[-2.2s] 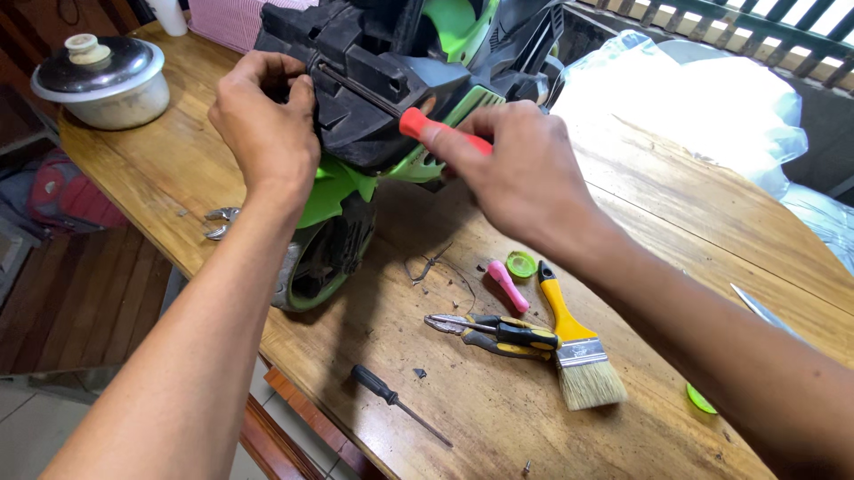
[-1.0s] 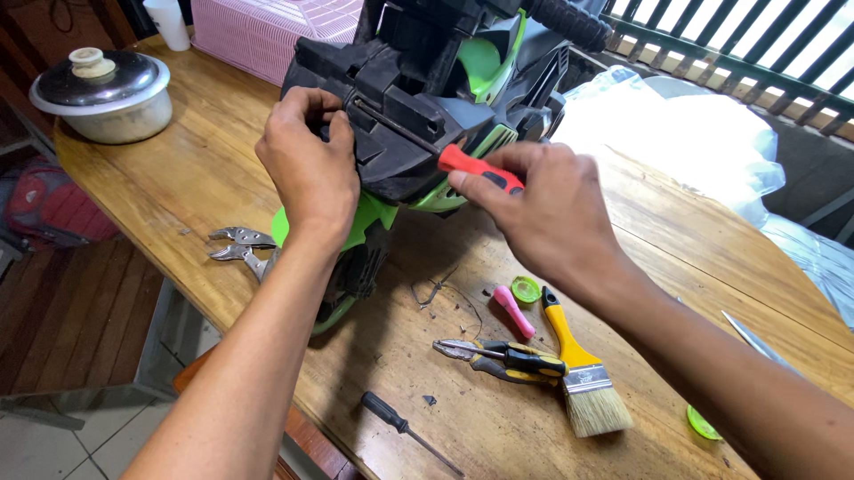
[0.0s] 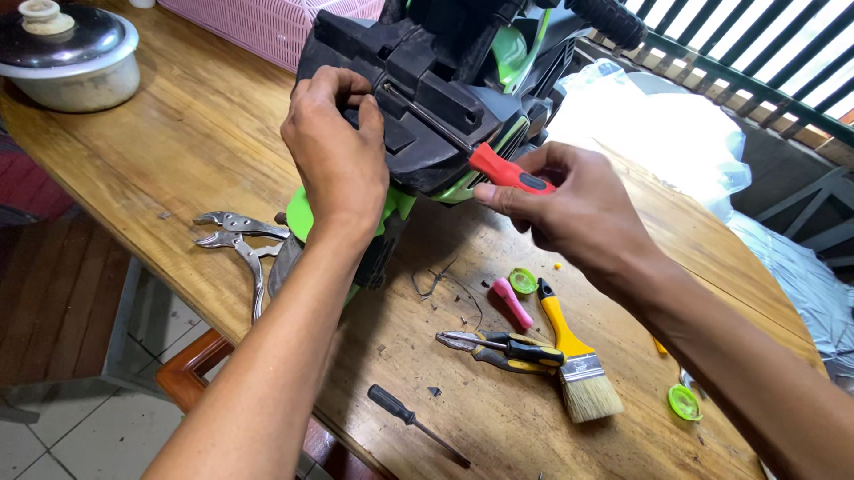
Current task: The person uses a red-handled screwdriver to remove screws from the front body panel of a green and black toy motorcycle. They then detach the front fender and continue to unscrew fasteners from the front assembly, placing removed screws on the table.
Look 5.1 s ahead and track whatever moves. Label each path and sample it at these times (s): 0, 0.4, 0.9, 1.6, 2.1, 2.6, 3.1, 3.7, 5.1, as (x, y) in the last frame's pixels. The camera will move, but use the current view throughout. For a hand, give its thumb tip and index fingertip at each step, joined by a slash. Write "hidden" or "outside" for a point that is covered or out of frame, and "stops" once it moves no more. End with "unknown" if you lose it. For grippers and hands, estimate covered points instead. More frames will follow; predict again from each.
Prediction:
right hand: (482, 194)/(504, 193) (488, 190)/(509, 188) (489, 184)/(506, 178) (481, 186)/(494, 186) (492, 149)/(485, 183) (482, 172)/(482, 184) (497, 156)/(490, 183) (487, 169)/(481, 184) (498, 138)/(475, 166)

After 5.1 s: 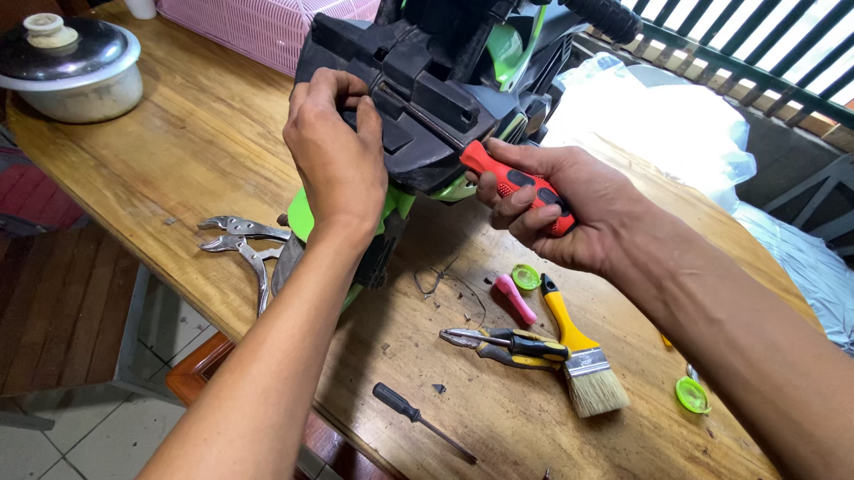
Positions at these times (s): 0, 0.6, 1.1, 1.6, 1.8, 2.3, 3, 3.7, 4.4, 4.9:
left hand: (365, 103)/(359, 90) (364, 99)/(359, 90) (366, 99)/(361, 88) (368, 102)/(363, 90) (365, 102)/(360, 89) (364, 100)/(359, 89) (366, 100)/(361, 89) (364, 101)/(359, 90) (365, 101)/(359, 84) (394, 244)/(322, 160)
right hand: (494, 134)/(473, 162) (499, 161)/(490, 172) (490, 167)/(485, 175) (494, 132)/(469, 159) (505, 153)/(489, 169) (496, 155)/(488, 167) (499, 142)/(475, 162) (495, 136)/(471, 160) (500, 134)/(469, 154) (502, 139)/(471, 158)

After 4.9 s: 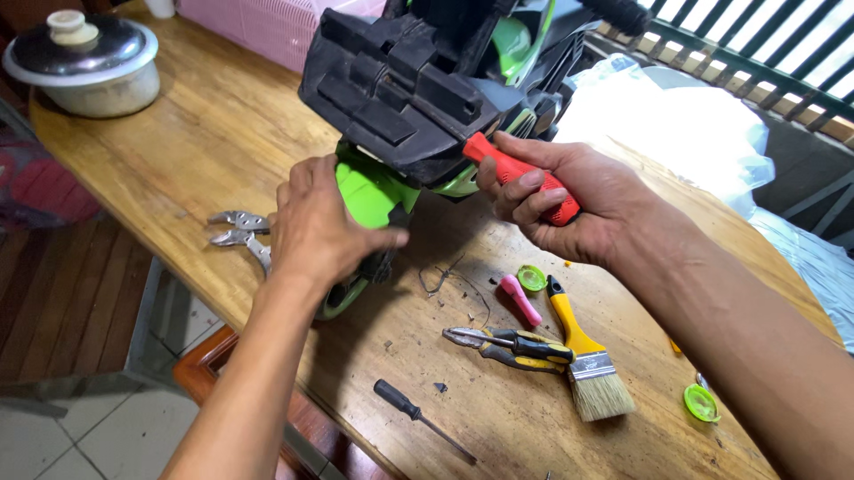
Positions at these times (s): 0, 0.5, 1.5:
red-handled screwdriver: (480, 149) (490, 149) (492, 194)
left hand: (399, 238)/(329, 153) (368, 222)/(337, 152) (355, 244)/(327, 155)
right hand: (508, 131)/(476, 151) (510, 134)/(487, 155) (507, 190)/(480, 206)

